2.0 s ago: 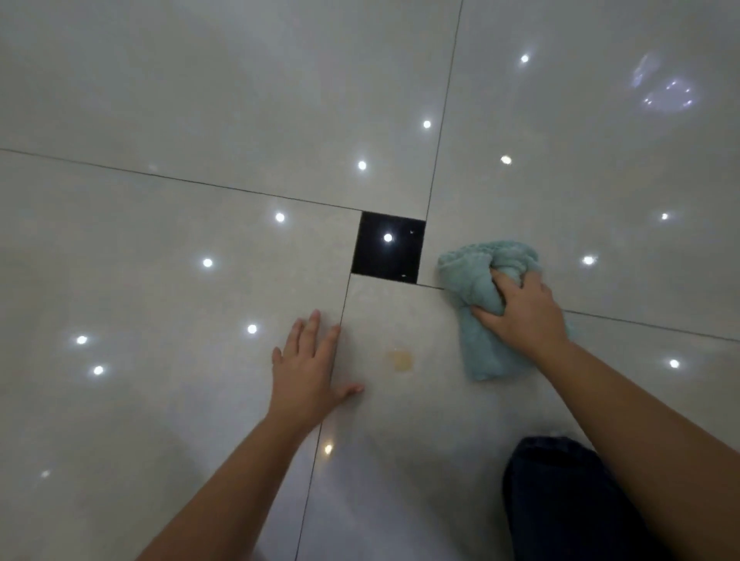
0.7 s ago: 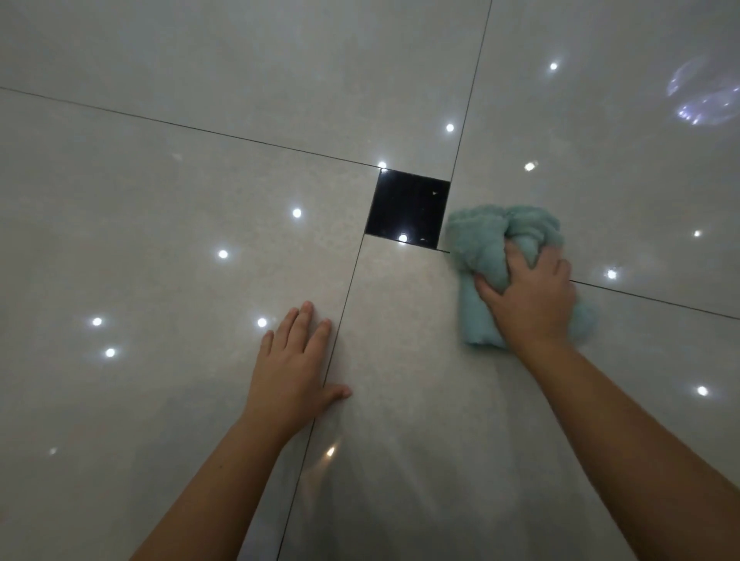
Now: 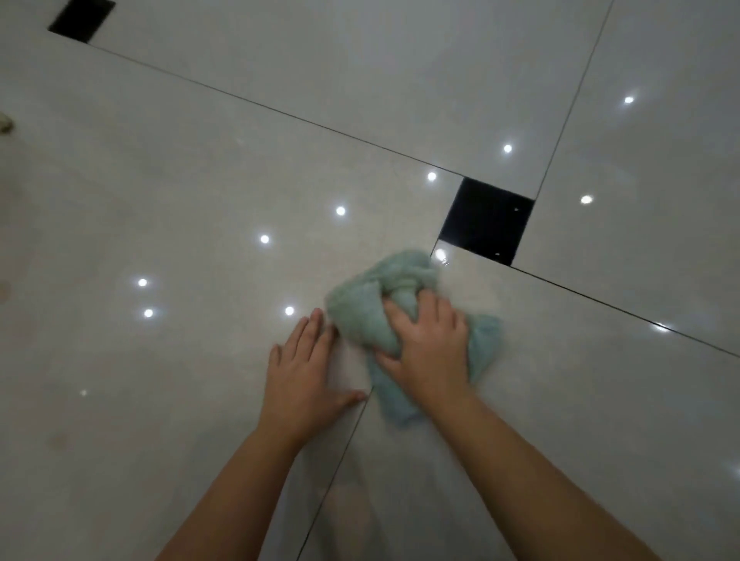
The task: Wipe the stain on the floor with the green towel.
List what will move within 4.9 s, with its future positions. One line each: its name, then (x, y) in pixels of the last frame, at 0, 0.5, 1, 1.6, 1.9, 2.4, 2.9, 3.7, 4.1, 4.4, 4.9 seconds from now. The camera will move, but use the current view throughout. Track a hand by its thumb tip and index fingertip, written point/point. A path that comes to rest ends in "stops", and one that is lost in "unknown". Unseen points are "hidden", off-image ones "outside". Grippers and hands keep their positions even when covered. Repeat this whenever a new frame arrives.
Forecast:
green towel: (405, 326) (536, 275) (497, 339) (376, 346) (240, 336) (164, 300) (116, 342) (130, 352) (38, 472) (24, 386) (79, 359)
left hand: (366, 396)/(329, 334) (377, 415)/(339, 337) (405, 426)/(362, 325) (268, 412)/(251, 327) (85, 509)/(64, 423) (25, 537)/(5, 501) (59, 536)/outside outside outside outside outside
right hand: (377, 340)/(394, 297) (506, 277)/(534, 253) (471, 350)/(492, 310) (344, 380)/(367, 326) (209, 347)/(211, 297) (139, 315)/(154, 266) (86, 356)/(111, 307) (104, 374)/(121, 326) (10, 515)/(36, 452) outside/(4, 356) (67, 387)/(70, 338)

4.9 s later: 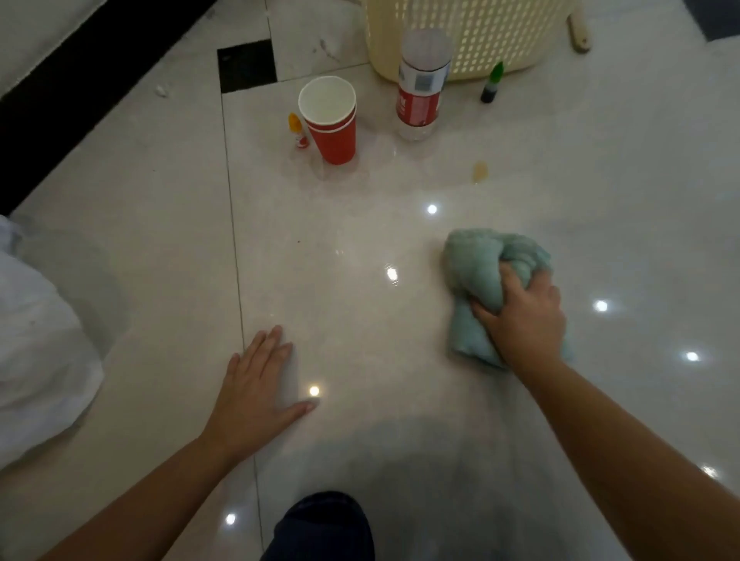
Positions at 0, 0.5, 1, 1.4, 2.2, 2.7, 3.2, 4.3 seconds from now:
green towel: (497, 291) (497, 284) (485, 173) (565, 204) (440, 210) (425, 224) (613, 329) (508, 338)
left hand: (319, 405)/(288, 336) (405, 292)/(396, 217) (414, 290)/(403, 212) (417, 288)/(403, 211) (422, 285)/(392, 212) (388, 314)/(356, 238) (408, 352)/(382, 287) (307, 455)/(271, 390)
right hand: (470, 302)/(500, 267) (473, 286)/(492, 266) (462, 166)/(483, 136) (542, 197)/(571, 176) (412, 224)/(436, 197) (402, 220)/(428, 187) (584, 319)/(626, 307) (484, 338)/(518, 302)

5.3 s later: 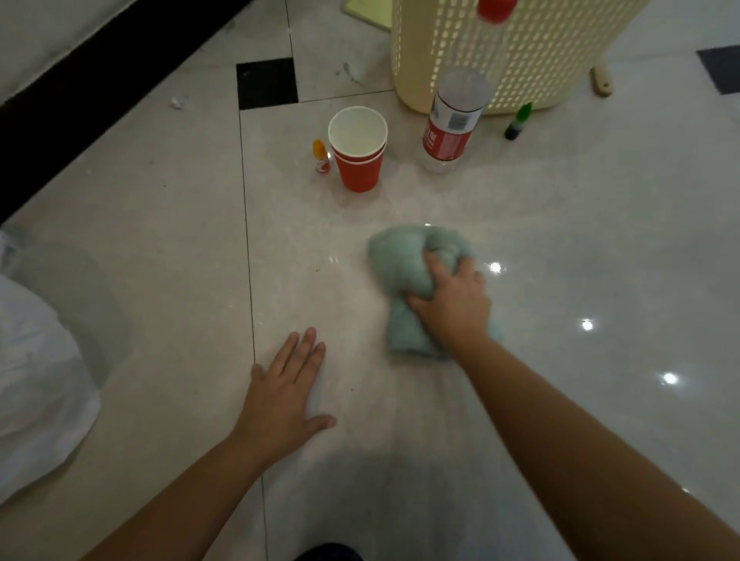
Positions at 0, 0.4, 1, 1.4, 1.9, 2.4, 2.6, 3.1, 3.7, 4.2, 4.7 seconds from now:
green towel: (423, 285) (526, 432) outside outside hidden hidden hidden hidden hidden hidden hidden
left hand: (338, 416)/(320, 338) (411, 443)/(378, 364) outside/(605, 482) outside/(661, 494) unknown
right hand: (408, 286)/(430, 241) (514, 458)/(521, 398) outside outside unknown

